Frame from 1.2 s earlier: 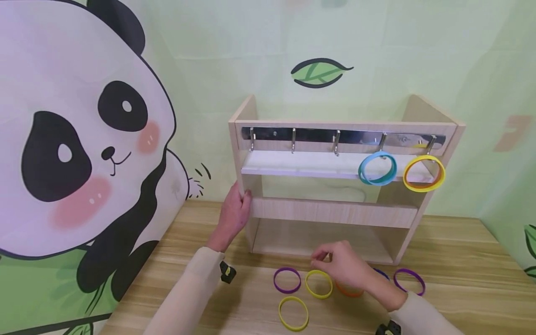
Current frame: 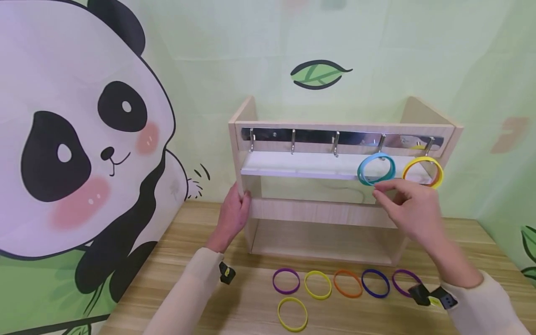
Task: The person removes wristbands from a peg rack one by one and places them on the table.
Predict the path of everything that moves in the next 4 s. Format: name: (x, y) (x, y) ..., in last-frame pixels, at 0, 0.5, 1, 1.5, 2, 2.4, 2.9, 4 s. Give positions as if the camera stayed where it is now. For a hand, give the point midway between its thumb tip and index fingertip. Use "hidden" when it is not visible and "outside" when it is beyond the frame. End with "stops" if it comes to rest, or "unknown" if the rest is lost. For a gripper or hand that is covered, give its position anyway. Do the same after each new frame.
light blue wristband: (377, 169) (376, 170) (375, 169) (375, 170) (373, 170) (378, 173) (379, 175) (380, 190)
right hand: (362, 190) (377, 166) (376, 158) (374, 158) (373, 160) (376, 159) (377, 158) (373, 173)

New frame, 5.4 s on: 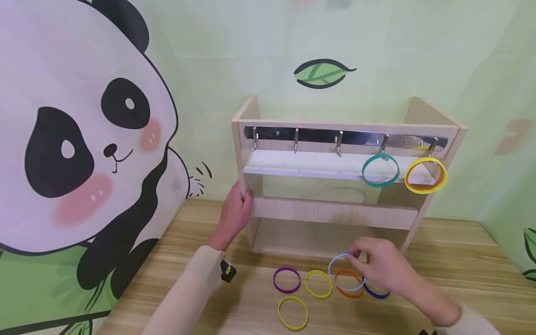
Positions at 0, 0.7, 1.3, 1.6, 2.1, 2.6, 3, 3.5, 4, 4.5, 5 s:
light blue wristband: (347, 272) (336, 305) (330, 311) stops
right hand: (339, 251) (326, 281) (320, 287) (316, 289) (315, 289) (316, 289) (319, 284) (325, 264) (338, 241) (351, 216) (371, 191)

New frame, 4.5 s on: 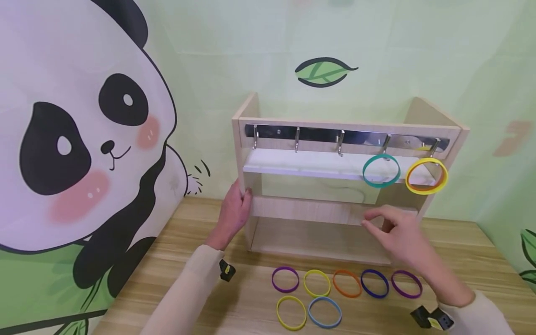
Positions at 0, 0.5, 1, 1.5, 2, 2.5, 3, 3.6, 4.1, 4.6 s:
teal green wristband: (381, 171) (381, 171) (381, 171) (381, 171) (380, 172) (379, 174) (382, 175) (386, 179) (386, 189) (384, 211)
right hand: (351, 216) (372, 191) (381, 170) (380, 162) (378, 160) (377, 159) (379, 160) (381, 160) (381, 171) (378, 193)

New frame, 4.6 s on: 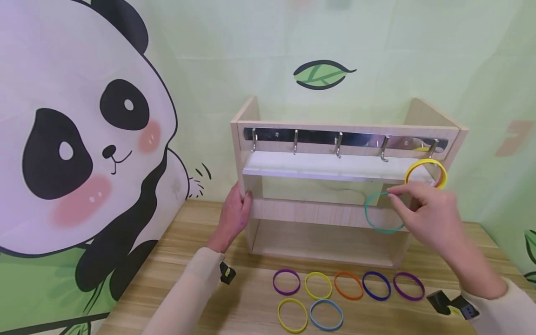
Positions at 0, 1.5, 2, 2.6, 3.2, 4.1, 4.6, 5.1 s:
teal green wristband: (384, 212) (368, 279) (364, 305) (362, 314) stops
right hand: (377, 194) (358, 258) (350, 279) (347, 291) (348, 292) (353, 274) (363, 257) (380, 238)

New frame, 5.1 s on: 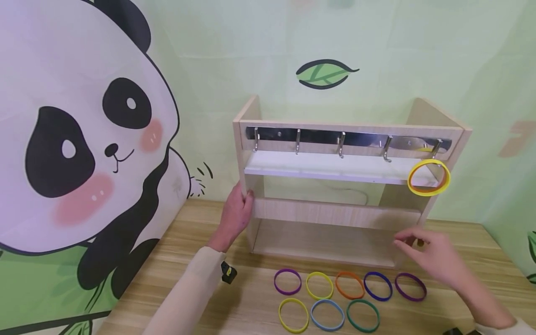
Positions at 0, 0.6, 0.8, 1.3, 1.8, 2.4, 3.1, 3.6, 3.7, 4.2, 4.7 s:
yellow wristband: (429, 177) (429, 177) (429, 177) (428, 177) (427, 177) (427, 178) (429, 180) (431, 183) (431, 184) (433, 191) (429, 209)
right hand: (382, 238) (410, 201) (420, 190) (430, 179) (426, 167) (426, 165) (426, 164) (427, 165) (427, 165) (429, 171) (422, 188)

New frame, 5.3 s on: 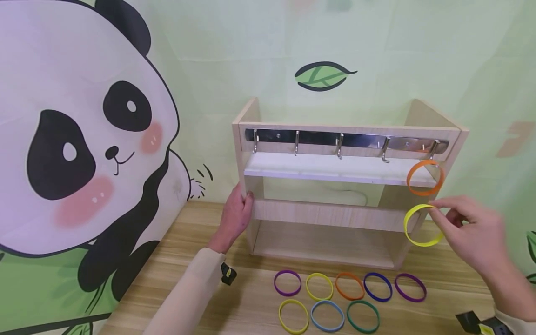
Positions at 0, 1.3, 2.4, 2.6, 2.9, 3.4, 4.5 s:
yellow wristband: (424, 225) (407, 272) (398, 315) stops
right hand: (414, 204) (393, 251) (379, 289) (379, 291) (379, 293) (379, 294) (383, 277)

